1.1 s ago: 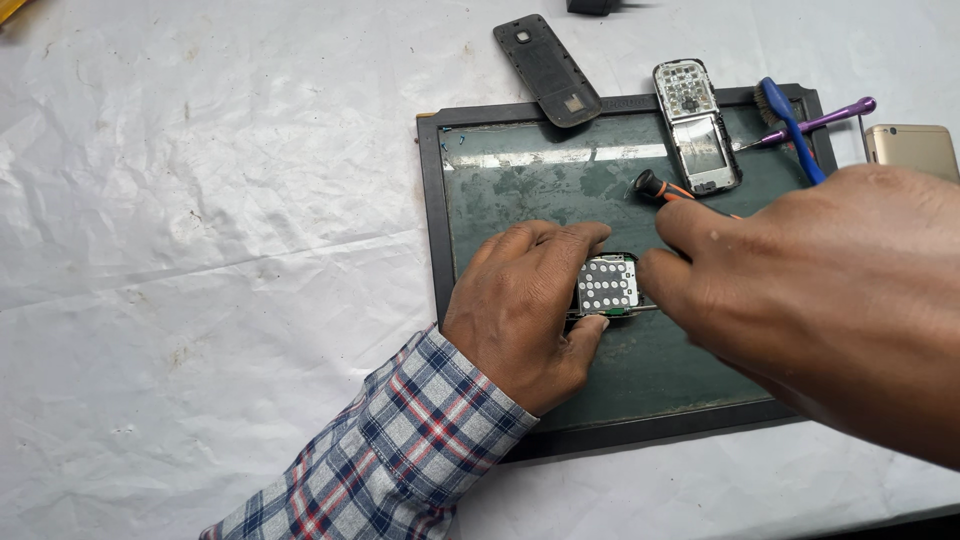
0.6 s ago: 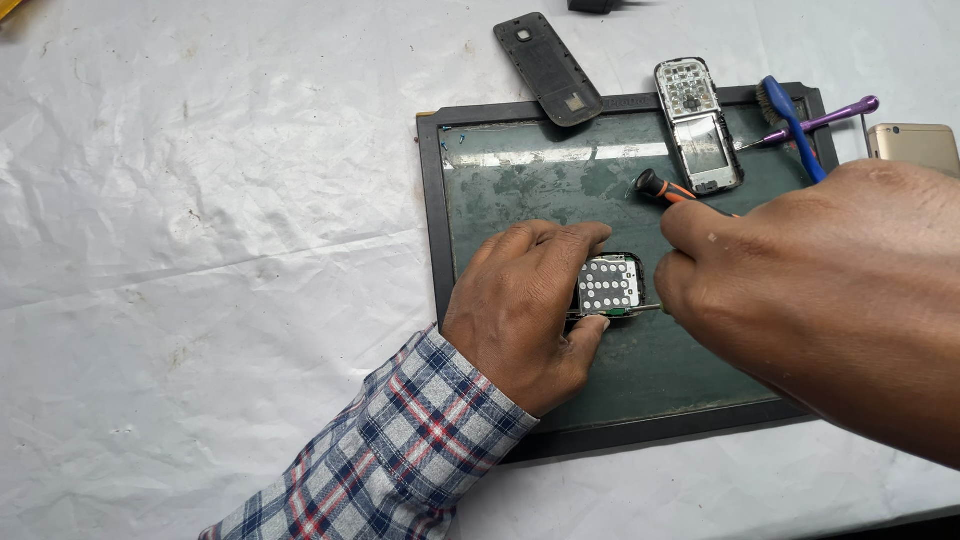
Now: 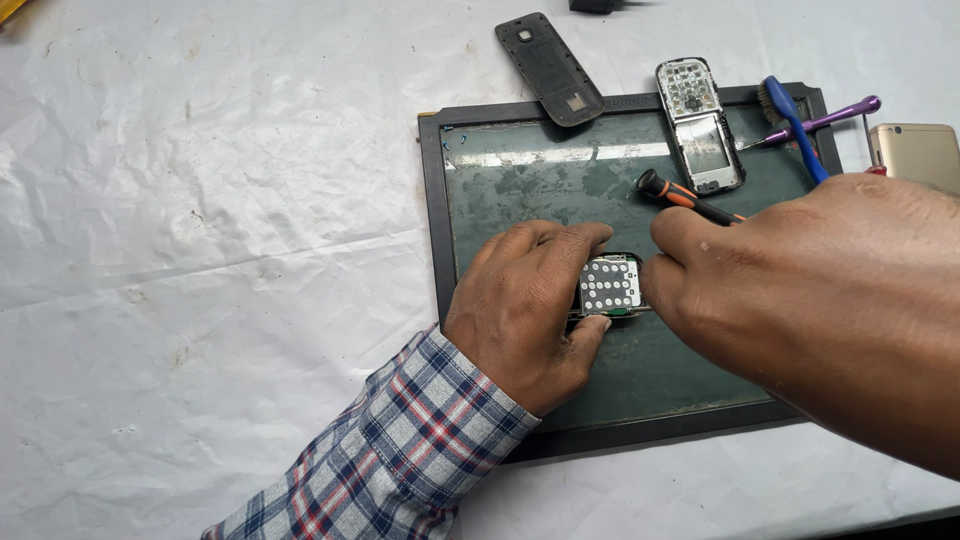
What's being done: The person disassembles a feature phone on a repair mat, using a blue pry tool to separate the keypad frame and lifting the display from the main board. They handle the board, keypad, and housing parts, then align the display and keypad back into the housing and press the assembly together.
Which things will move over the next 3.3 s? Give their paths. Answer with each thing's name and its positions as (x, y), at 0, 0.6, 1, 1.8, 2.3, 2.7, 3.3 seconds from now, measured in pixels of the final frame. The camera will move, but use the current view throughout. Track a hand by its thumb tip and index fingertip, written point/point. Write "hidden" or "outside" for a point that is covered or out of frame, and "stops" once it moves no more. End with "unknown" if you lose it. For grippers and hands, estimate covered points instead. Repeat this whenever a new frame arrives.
right hand: (767, 311)/(728, 278) (768, 327)/(725, 278) (768, 319)/(749, 296) (767, 323)/(745, 299) (765, 312)/(725, 279) (765, 322)/(738, 290) (763, 315)/(732, 282)

